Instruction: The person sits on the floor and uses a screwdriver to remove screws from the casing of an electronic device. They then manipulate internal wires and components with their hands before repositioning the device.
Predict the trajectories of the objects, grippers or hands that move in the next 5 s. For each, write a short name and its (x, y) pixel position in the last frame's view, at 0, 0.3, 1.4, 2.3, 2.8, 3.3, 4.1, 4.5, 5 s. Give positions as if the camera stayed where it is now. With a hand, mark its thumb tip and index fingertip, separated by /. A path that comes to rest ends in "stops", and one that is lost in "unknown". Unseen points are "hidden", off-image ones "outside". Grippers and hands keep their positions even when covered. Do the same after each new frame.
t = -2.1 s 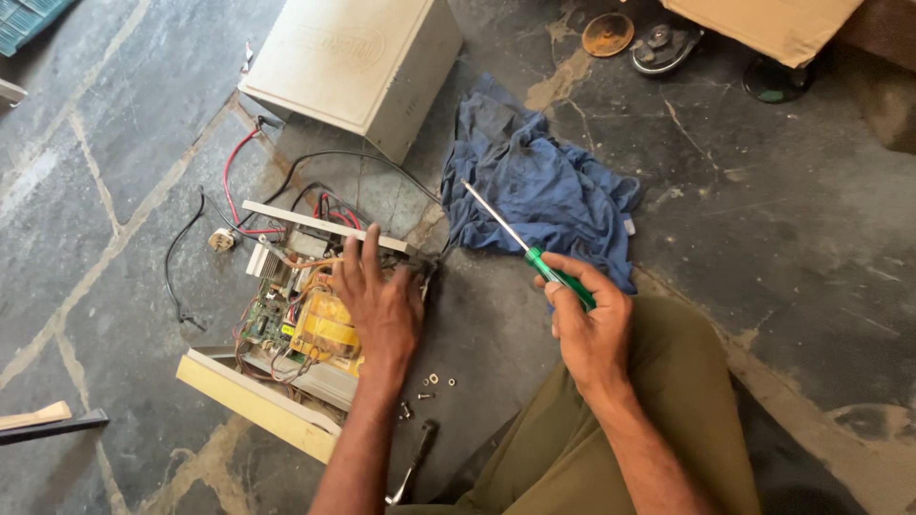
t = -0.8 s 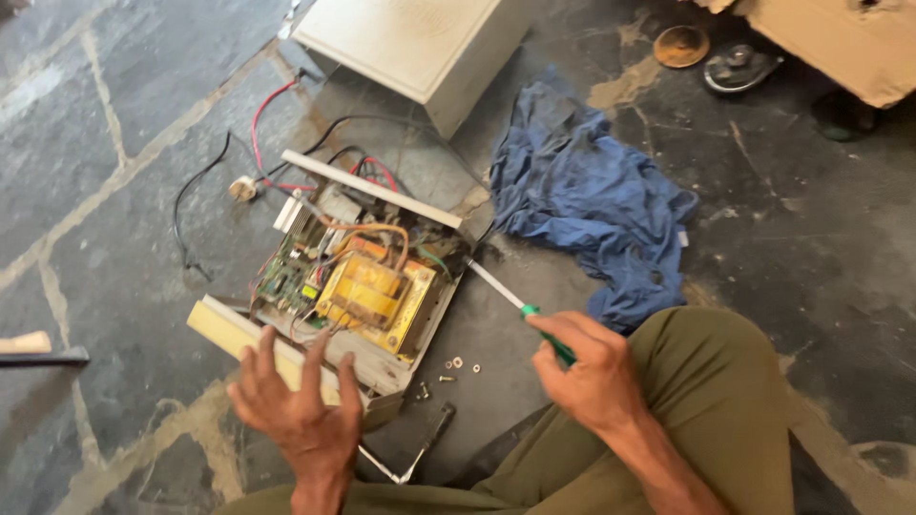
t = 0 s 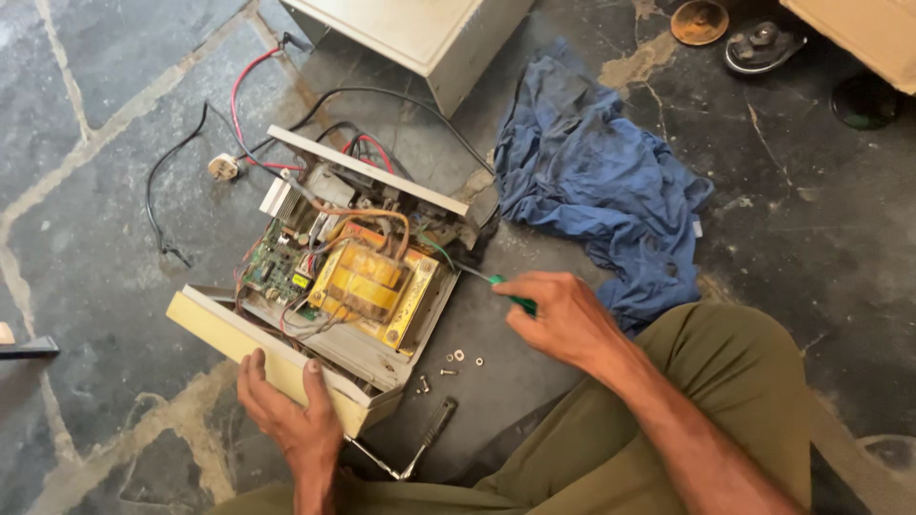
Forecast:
green-handled screwdriver: (494, 280) (531, 268) (551, 252) (601, 237) (596, 249) (564, 256) (540, 260) (529, 259) (531, 248)
open inverter chassis with yellow transformer: (332, 280) (344, 271) (367, 266) (368, 269) (372, 273) (375, 271) (377, 269) (357, 269) (354, 272)
left hand: (313, 365)/(255, 353) (309, 362)/(264, 345) (339, 348)/(320, 315) (466, 260)/(462, 247) (476, 282)/(470, 242) (494, 312)/(483, 269) (350, 344)/(302, 315) (323, 363)/(265, 337) (322, 358)/(268, 343)
right hand: (519, 313)/(503, 289) (558, 297)/(537, 271) (576, 276)/(559, 256) (622, 252)/(610, 237) (616, 260)/(600, 247) (587, 267)/(567, 250) (566, 279)/(544, 265) (554, 280)/(531, 266) (560, 270)/(535, 256)

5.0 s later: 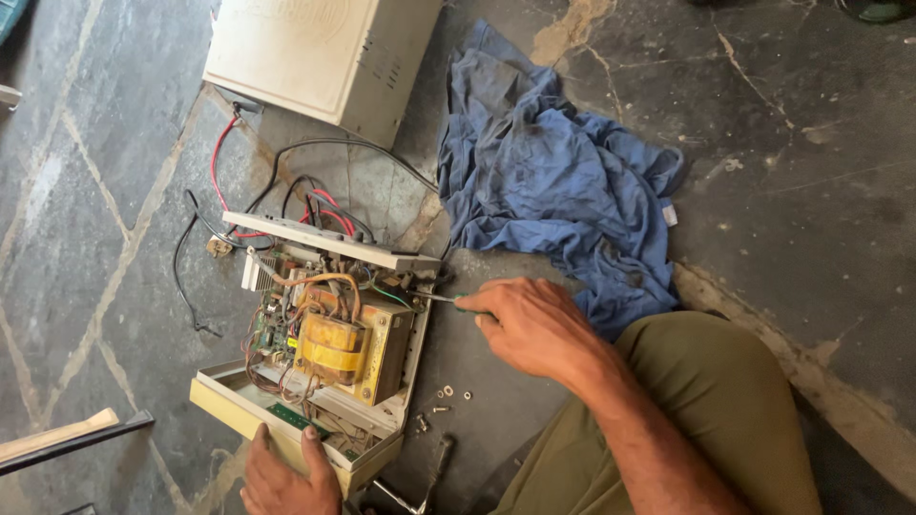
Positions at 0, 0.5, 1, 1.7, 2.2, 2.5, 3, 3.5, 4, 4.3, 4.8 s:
green-handled screwdriver: (454, 299) (435, 307) (461, 308) (442, 315) (454, 319) (446, 316) (433, 326) (463, 307) (442, 314) (443, 315) (423, 307)
right hand: (488, 319)/(465, 303) (460, 336)/(445, 317) (489, 335)/(467, 312) (470, 344)/(452, 325) (476, 346)/(454, 326) (467, 346)/(447, 327) (460, 347)/(435, 327) (486, 334)/(470, 315) (463, 348)/(446, 324) (471, 344)/(451, 324) (462, 353)/(432, 321)

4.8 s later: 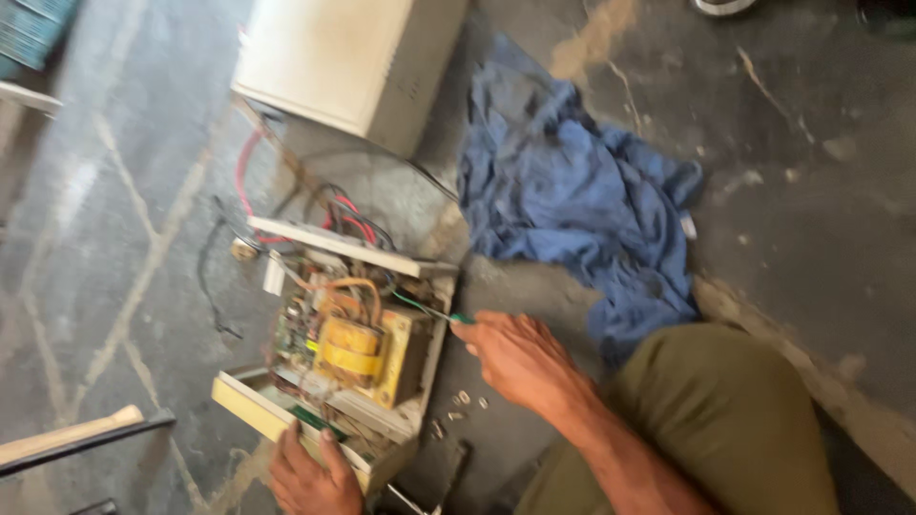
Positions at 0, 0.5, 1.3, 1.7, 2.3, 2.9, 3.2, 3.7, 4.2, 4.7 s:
green-handled screwdriver: (452, 318) (452, 318) (469, 317) (462, 323) (465, 320) (468, 317) (453, 323) (436, 322) (490, 332) (528, 291)
left hand: (328, 439)/(297, 430) (337, 418)/(304, 413) (337, 438)/(305, 429) (336, 441)/(305, 431) (336, 439)/(307, 429) (335, 440)/(305, 429) (334, 439)/(305, 430) (332, 439)/(301, 431) (333, 439)/(296, 428) (446, 327)/(441, 311)
right hand: (489, 363)/(461, 332) (479, 350)/(460, 328) (498, 351)/(476, 325) (499, 361)/(469, 332) (496, 363)/(464, 333) (507, 359)/(474, 330) (488, 356)/(457, 329) (475, 359)/(440, 324) (513, 348)/(497, 332) (553, 298)/(546, 277)

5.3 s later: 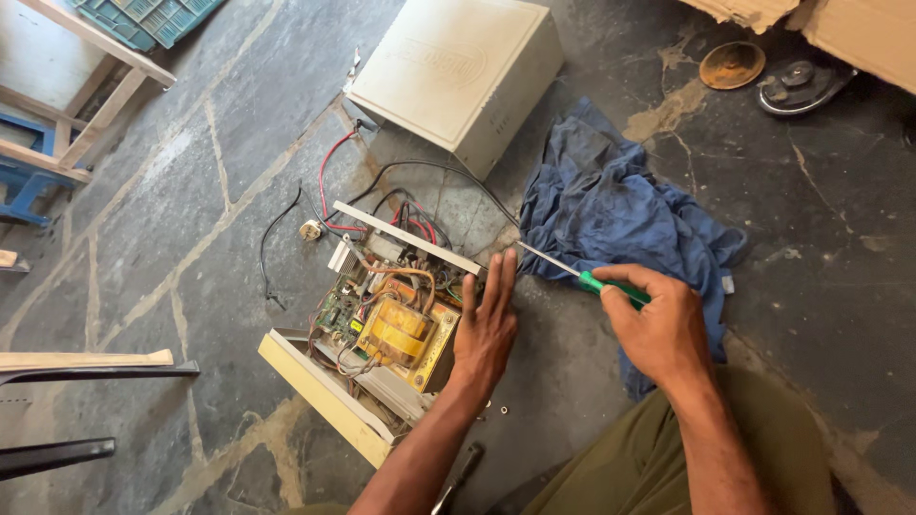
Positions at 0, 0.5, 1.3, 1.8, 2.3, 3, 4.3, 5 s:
green-handled screwdriver: (584, 276) (593, 270) (538, 309) (479, 307) (522, 312) (537, 318) (565, 347) (573, 336)
left hand: (497, 309)/(491, 287) (406, 275)/(397, 271) (433, 274)/(429, 262) (434, 275)/(433, 262) (442, 300)/(434, 273) (435, 289)/(437, 276) (494, 456)/(497, 441) (439, 451)/(447, 440)
right hand: (611, 291)/(601, 274) (614, 281)/(605, 262) (566, 328)/(557, 303) (490, 336)/(484, 311) (546, 329)/(540, 307) (556, 335)/(552, 316) (577, 380)/(582, 348) (562, 427)/(550, 393)

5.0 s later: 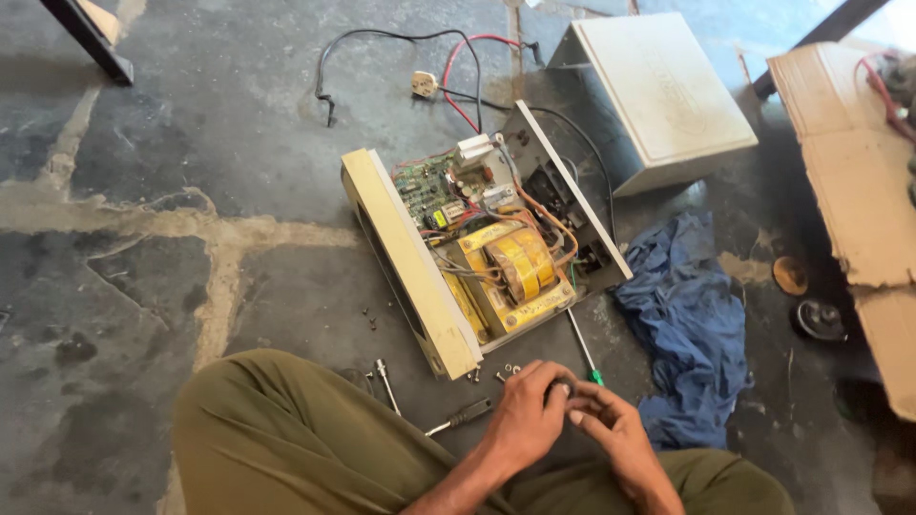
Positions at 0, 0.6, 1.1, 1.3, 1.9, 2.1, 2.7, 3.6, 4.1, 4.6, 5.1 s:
open inverter chassis with yellow transformer: (484, 246) (484, 246) (484, 246) (484, 246) (484, 246) (475, 221) stops
small dark rag: (563, 389) (583, 387) (612, 390) (619, 396) (626, 223) (528, 142) (523, 157) (527, 147) (529, 142) (527, 149) (558, 129)
left hand: (560, 386)/(567, 381) (561, 373)/(563, 364) (594, 432)/(577, 375) (589, 405)/(590, 387) (500, 233)/(468, 179) (406, 201)/(328, 146) (408, 206)/(330, 155) stops
right hand: (574, 419)/(569, 390) (585, 403)/(579, 393) (643, 379)/(624, 360) (660, 371)/(626, 359) (626, 225)/(634, 214) (525, 149)/(529, 132) (542, 177)/(529, 164) (521, 151)/(514, 139) (523, 156)/(530, 149) (540, 171)/(531, 171) (572, 143)/(553, 138)

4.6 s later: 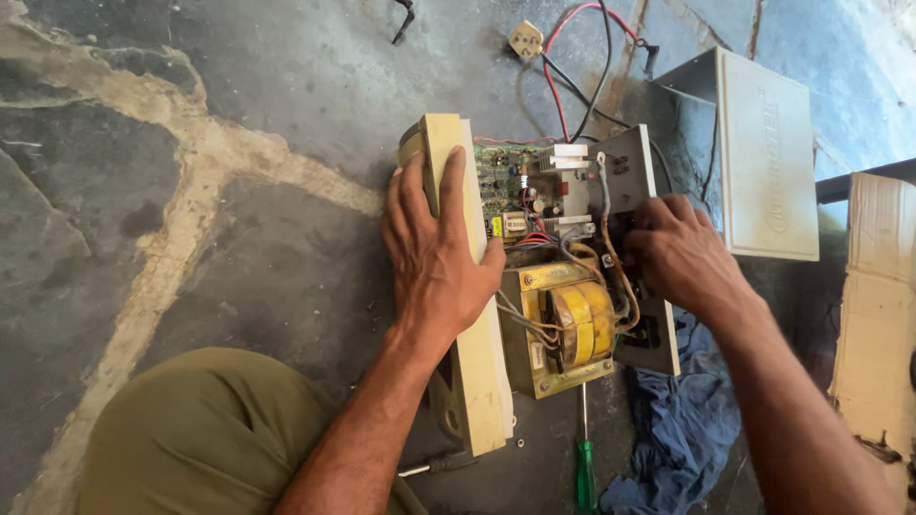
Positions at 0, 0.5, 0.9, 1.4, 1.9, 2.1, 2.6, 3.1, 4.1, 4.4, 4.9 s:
small dark rag: (635, 226) (688, 227) (626, 209) hidden hidden hidden (552, 185) (550, 185) (546, 185) (549, 186) (555, 176)
right hand: (639, 257)/(627, 250) (697, 250)/(674, 232) (620, 252)/(621, 233) (626, 225)/(628, 216) (628, 245)/(611, 231) (637, 221)/(628, 212) (573, 189)/(555, 177) (571, 194)/(566, 186) (544, 219)/(542, 187) (556, 216)/(547, 196) (564, 200)/(544, 180)

